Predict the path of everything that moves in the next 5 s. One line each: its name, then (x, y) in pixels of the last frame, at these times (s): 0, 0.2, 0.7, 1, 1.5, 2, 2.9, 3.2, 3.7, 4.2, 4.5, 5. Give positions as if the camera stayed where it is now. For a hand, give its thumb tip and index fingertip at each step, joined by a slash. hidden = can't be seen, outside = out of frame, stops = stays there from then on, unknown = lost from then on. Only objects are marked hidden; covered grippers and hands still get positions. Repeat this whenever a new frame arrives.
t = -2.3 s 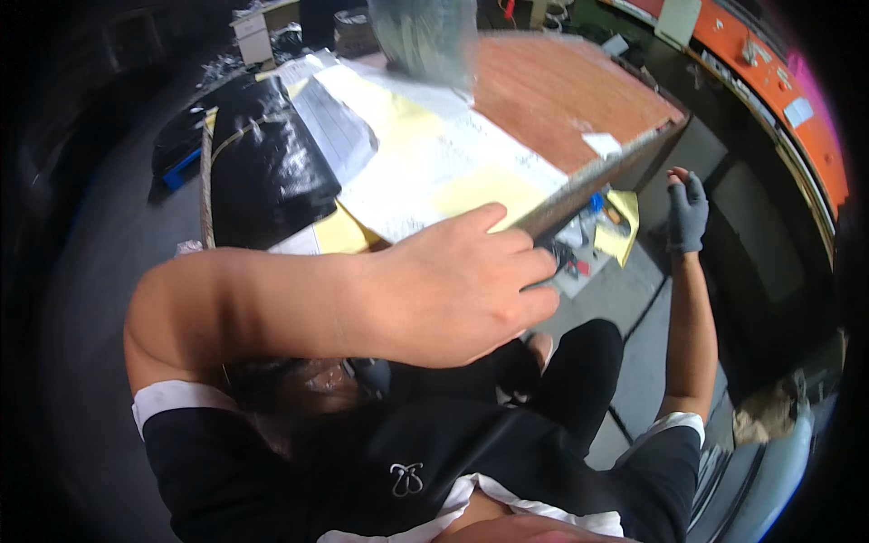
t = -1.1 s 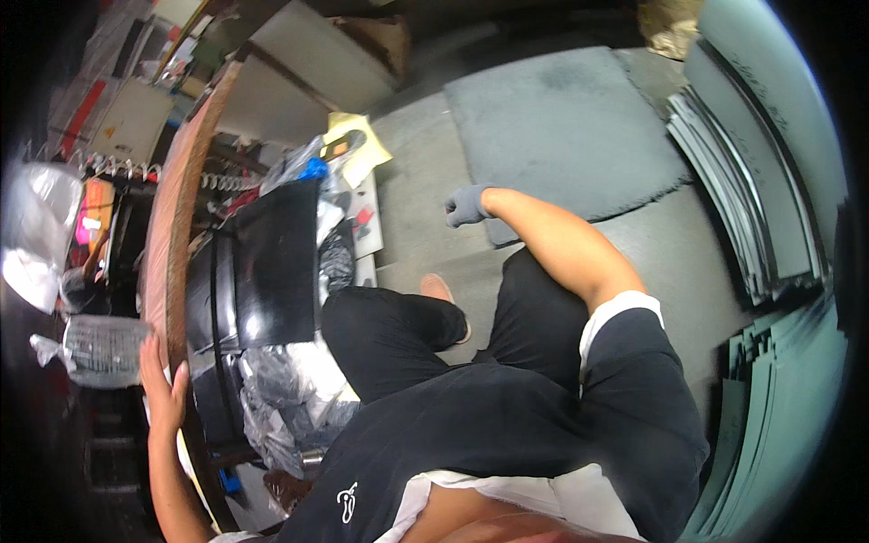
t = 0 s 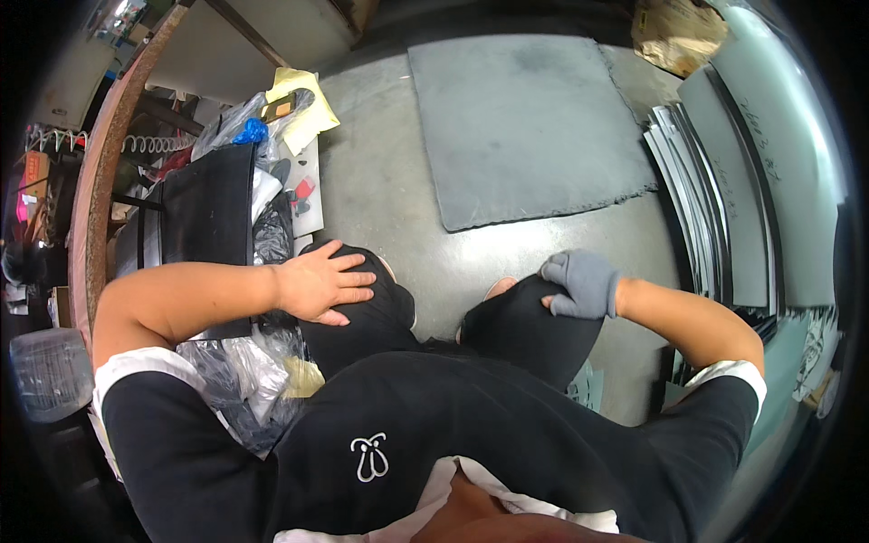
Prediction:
small white pointed piece: (405, 76) (405, 76) (405, 76) (405, 76) (405, 76) (405, 76) (375, 77) (364, 78) (362, 63) (401, 46) (399, 59) (396, 54)
left hand: (343, 323)/(366, 293) (338, 318)/(361, 291) (344, 278)/(369, 263) (351, 257)/(379, 251) (345, 244)/(368, 238) (325, 140)/(309, 125) (328, 139)/(314, 123) (328, 141)/(314, 126) (325, 140)/(310, 125) (363, 81)/(365, 79) (403, 54)/(403, 65) (377, 68)/(385, 87)
right hand: (551, 302)/(553, 279) (553, 303)/(547, 279) (551, 287)/(541, 273) (558, 277)/(547, 266) (530, 243)/(519, 237) (431, 87)/(434, 78) (413, 87)/(420, 86) (373, 86)/(372, 88) (370, 71)/(371, 80) (412, 57)/(406, 60) (409, 66)/(402, 75) (414, 60)/(412, 77)

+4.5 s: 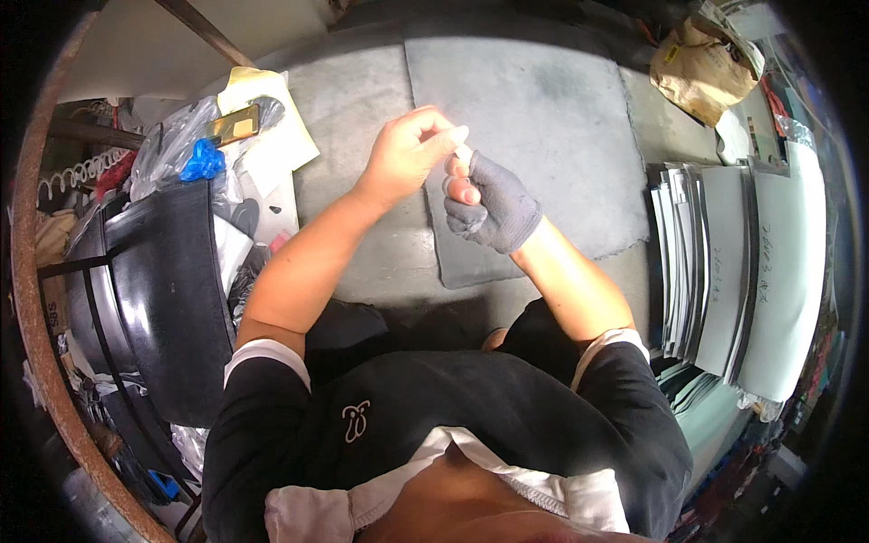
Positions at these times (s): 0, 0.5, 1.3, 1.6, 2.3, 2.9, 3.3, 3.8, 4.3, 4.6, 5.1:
small white pointed piece: (462, 151) (468, 154) (436, 159) (352, 211) (53, 148) hidden hidden hidden hidden hidden hidden
left hand: (463, 133)/(454, 143) (405, 127)/(411, 153) (367, 310)/(363, 289) (380, 321)/(374, 309) (411, 461)/(392, 439) (379, 493)/(382, 483) (308, 467)/(314, 461) (102, 352)/(115, 347) (454, 112)/(434, 127) (564, 62)/(547, 68) (718, 130)/(706, 129)
right hand: (462, 146)/(456, 170) (486, 160)/(474, 180) (453, 168)/(449, 183) (378, 194)/(381, 221) (59, 159)/(87, 147) (109, 376)/(134, 347) (426, 326)/(464, 272) (704, 355)/(686, 331) (707, 341)/(694, 337) (772, 263)/(755, 264) (757, 340)/(741, 348)

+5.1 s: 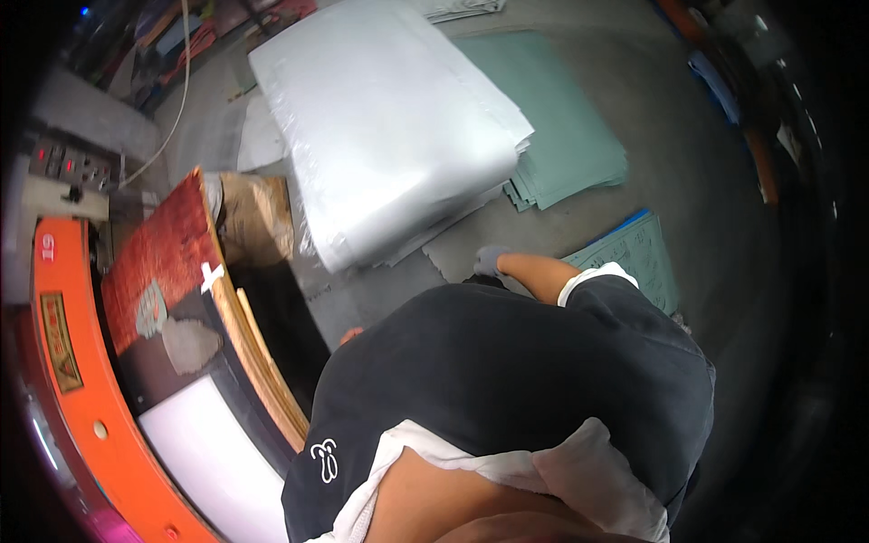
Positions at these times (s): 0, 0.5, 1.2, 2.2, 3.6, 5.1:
green cut-out scrap: (151, 310) (151, 310) (165, 316) (471, 147) hidden hidden
left hand: (363, 329)/(365, 330) (369, 222)/(358, 217) (156, 334)/(157, 352) (463, 141)/(464, 138) (337, 268)/(327, 248) (233, 262)/(219, 256)
right hand: (475, 268)/(482, 264) (543, 179)/(543, 182) (450, 183)/(458, 186) (497, 162)/(504, 136) (510, 217)/(511, 220) (392, 152)/(399, 155)

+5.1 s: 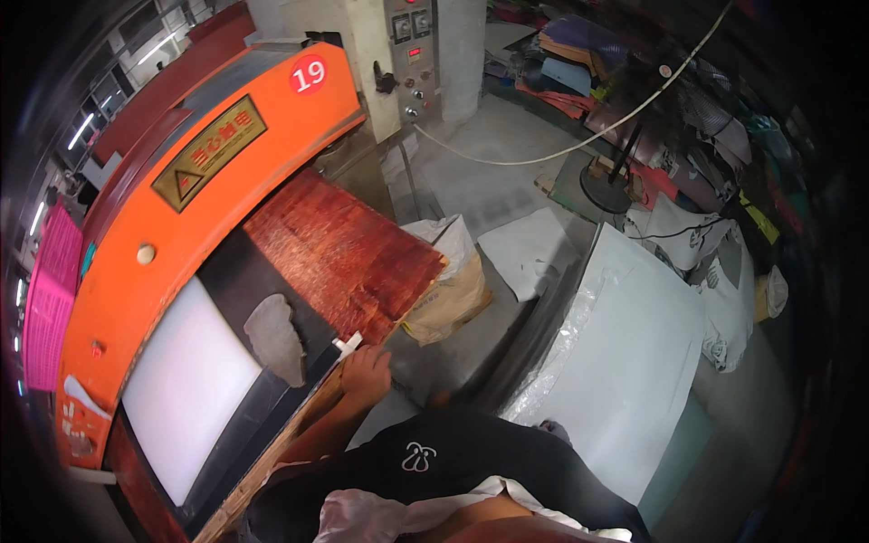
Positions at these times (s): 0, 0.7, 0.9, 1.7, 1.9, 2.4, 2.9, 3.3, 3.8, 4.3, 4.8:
left hand: (387, 368)/(386, 353) (371, 330)/(372, 300) (368, 321)/(371, 294) (387, 328)/(390, 306) (387, 336)/(389, 310) (368, 343)/(367, 328) (359, 344)/(355, 333) (361, 337)/(357, 323) (379, 334)/(377, 299) (361, 307)/(366, 274) (392, 335)/(406, 310)
right hand: (540, 430)/(539, 433) (539, 417)/(548, 421) (540, 414)/(551, 417) (511, 349)/(523, 346) (493, 241)/(508, 232) (425, 93)/(434, 82) (419, 90)/(421, 84) (473, 191)/(480, 195) (511, 397)/(525, 394) (496, 440)/(526, 426) (485, 523)/(492, 517)

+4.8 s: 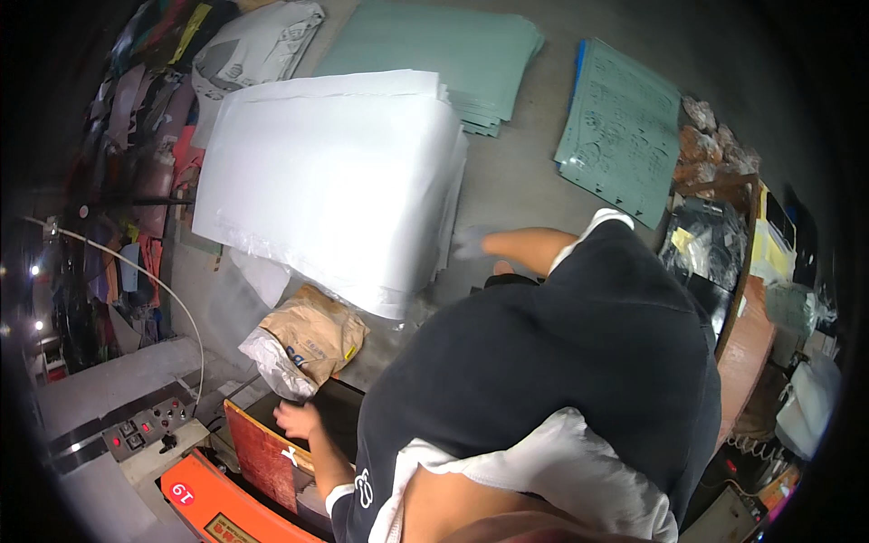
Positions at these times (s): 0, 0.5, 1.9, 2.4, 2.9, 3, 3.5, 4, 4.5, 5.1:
large green sheet: (434, 52) (434, 52) (434, 52) (434, 52) (364, 50) (361, 48) (412, 37) outside outside (745, 40)
left hand: (306, 406)/(281, 403) (367, 261)/(356, 250) (383, 108)/(353, 101) (301, 99)/(278, 93) (303, 92)/(279, 88) (302, 93)/(279, 88) (303, 99)/(280, 97) (450, 29)/(436, 17) (494, 17)/(483, 23) (595, 144)/(588, 152)
right hand: (460, 257)/(459, 245) (599, 195)/(604, 196) (438, 24)/(438, 21) (355, 56)/(347, 51) (325, 77)/(318, 73) (322, 75)/(318, 72) (394, 9)/(390, 8) outside outside outside

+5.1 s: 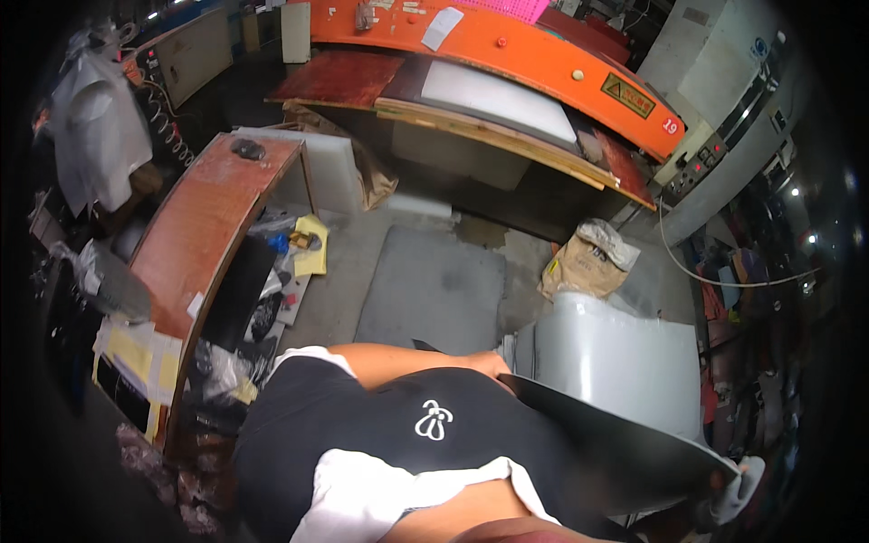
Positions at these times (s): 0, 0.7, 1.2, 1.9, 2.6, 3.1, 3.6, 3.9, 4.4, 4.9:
large green sheet: (611, 441) (535, 170) (516, 103) (489, 156) (482, 147) stops
left hand: (509, 398)/(507, 393) (448, 195)/(444, 196) (470, 105)/(464, 114) (426, 136)/(425, 148) (423, 123)/(408, 133) (424, 117)/(409, 128) stops
right hand: (732, 467)/(748, 457) (658, 88)/(670, 81) unknown

